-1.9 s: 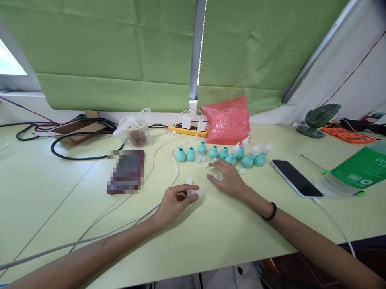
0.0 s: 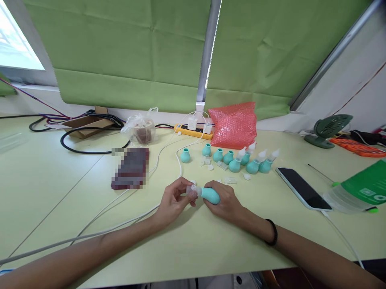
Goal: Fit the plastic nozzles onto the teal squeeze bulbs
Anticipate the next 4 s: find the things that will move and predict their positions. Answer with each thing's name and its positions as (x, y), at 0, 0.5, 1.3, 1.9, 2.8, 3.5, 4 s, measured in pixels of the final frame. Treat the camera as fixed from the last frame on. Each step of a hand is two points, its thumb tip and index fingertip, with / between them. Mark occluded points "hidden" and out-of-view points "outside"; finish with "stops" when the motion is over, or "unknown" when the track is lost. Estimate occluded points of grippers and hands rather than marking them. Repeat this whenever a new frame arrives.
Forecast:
teal squeeze bulb: (210, 195) (212, 200) (202, 190) (183, 201) (190, 210) (191, 212) (192, 205)
clear plastic nozzle tube: (194, 190) (195, 197) (188, 186) (192, 193) (199, 205) (199, 207) (204, 196)
white nozzle tip: (219, 183) (219, 183) (219, 183) (219, 183) (209, 201) (205, 205) (211, 190)
left hand: (200, 193)/(195, 189) (201, 202)/(200, 197) (192, 187)/(190, 185) (195, 195)/(196, 198) (202, 209)/(204, 201) (202, 212)/(202, 205) (201, 205)/(204, 188)
right hand: (209, 196)/(205, 193) (205, 208)/(206, 203) (208, 187)/(205, 176) (223, 190)/(215, 183) (210, 210)/(205, 202) (205, 212)/(204, 208) (210, 183)/(211, 192)

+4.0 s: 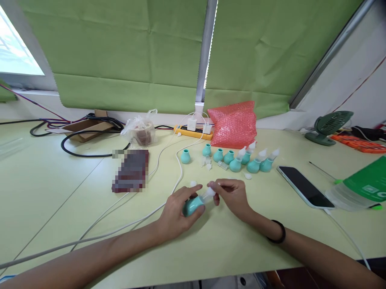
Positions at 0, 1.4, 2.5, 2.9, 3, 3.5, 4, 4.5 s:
teal squeeze bulb: (193, 206) (249, 166) (245, 171) stops
clear plastic nozzle tube: (204, 197) hidden (250, 160) (251, 161) (251, 161) (252, 163) stops
white nozzle tip: (211, 191) (251, 149) (253, 153) (254, 154) (255, 154) (258, 157) stops
left hand: (202, 206)/(204, 189) (197, 198)/(203, 195) (199, 201)/(205, 198) (199, 202)/(204, 199) unknown
right hand: (210, 184)/(211, 193) (252, 146)/(256, 157) (255, 149)/(260, 160) (256, 148)/(258, 156) (256, 147)/(258, 155) (252, 150)/(253, 157) (212, 186)/(208, 177) (216, 187)/(212, 189)

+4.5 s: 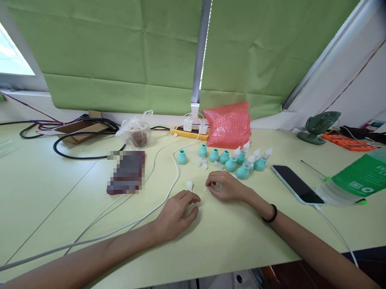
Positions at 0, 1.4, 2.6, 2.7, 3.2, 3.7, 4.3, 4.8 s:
clear plastic nozzle tube: (219, 165) hidden hidden hidden hidden hidden (200, 172) (196, 176)
small clear plastic connector: hidden (196, 199) hidden hidden hidden (189, 180) (188, 177) (190, 175)
left hand: (194, 208)/(200, 205) (196, 202)/(198, 201) (195, 197)/(197, 197) (195, 192)/(197, 192) (196, 192)/(196, 193) (189, 183)/(191, 181) (190, 179)/(191, 177) (191, 178)/(193, 176)
right hand: (212, 187)/(208, 189) (212, 176)/(209, 169) (196, 195)/(187, 181) (195, 189)/(188, 178) (199, 182)/(190, 174) (195, 214)/(193, 208) (200, 178)/(195, 168) (195, 183)/(192, 175)

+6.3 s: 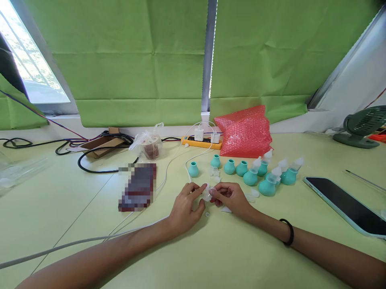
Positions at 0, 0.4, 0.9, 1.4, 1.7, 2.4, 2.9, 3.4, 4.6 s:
left hand: (201, 201)/(209, 184) (202, 202)/(210, 185) (203, 204)/(211, 187) (207, 210)/(213, 185) (207, 211)/(212, 187) (210, 201)/(213, 185) (209, 199)/(210, 189) stops
right hand: (210, 192)/(212, 197) (212, 187)/(213, 196) (212, 186)/(212, 197) (213, 186)/(211, 193) stops

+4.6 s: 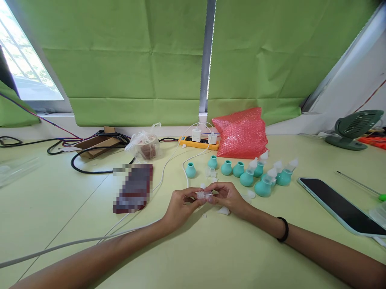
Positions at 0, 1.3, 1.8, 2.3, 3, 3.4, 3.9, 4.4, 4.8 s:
teal squeeze bulb: (191, 171) (198, 167) (214, 238) (224, 209) (227, 214) (229, 218) (230, 222) (230, 223) (232, 226)
clear plastic nozzle tube: (204, 195) (198, 192) (199, 191) (205, 203) (208, 211) (212, 220) (216, 226) (215, 228) (218, 231)
left hand: (207, 199)/(207, 192) (203, 194)/(202, 191) (204, 194)/(204, 191) (209, 203)/(209, 203) (215, 215)/(212, 208) (214, 228)/(215, 219) (216, 232)/(221, 225) (216, 237)/(222, 236) (219, 242)/(217, 245)
right hand: (208, 200)/(205, 193) (198, 174)/(197, 163) (216, 245)/(206, 233) (220, 214)/(215, 204) (224, 215)/(219, 210) (224, 227)/(220, 221) (228, 238)/(221, 227) (225, 244)/(222, 232) (226, 249)/(224, 235)

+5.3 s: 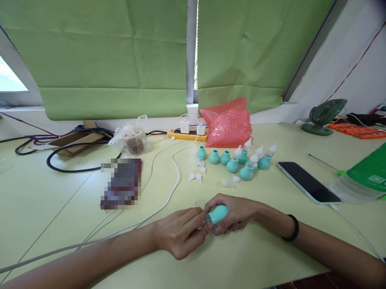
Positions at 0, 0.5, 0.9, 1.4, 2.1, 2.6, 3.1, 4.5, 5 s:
teal squeeze bulb: (218, 214) (209, 204) (183, 199) (186, 206) (188, 203) (187, 199) (187, 201) (190, 205) (189, 208)
clear plastic nozzle tube: (206, 220) (193, 197) (192, 191) (196, 197) (199, 195) (197, 192) (198, 195) (197, 199) (197, 200)
white nozzle tip: (199, 177) (199, 177) hidden hidden (207, 186) (208, 188) (206, 193) (204, 195) (203, 195)
left hand: (205, 231)/(207, 232) (199, 204)/(197, 195) (194, 195)/(196, 188) (191, 206)/(200, 197) (198, 202)/(200, 190) (198, 197)/(199, 187) (200, 201)/(203, 191) (200, 203)/(198, 196) (198, 202)/(198, 199)
right hand: (215, 237)/(208, 223) (207, 215)/(199, 194) (202, 201)/(194, 183) (205, 191)/(201, 183) (210, 189)/(202, 184) (207, 192)/(209, 187) (207, 194)/(208, 189) (206, 196)/(212, 196) (204, 197)/(214, 196)

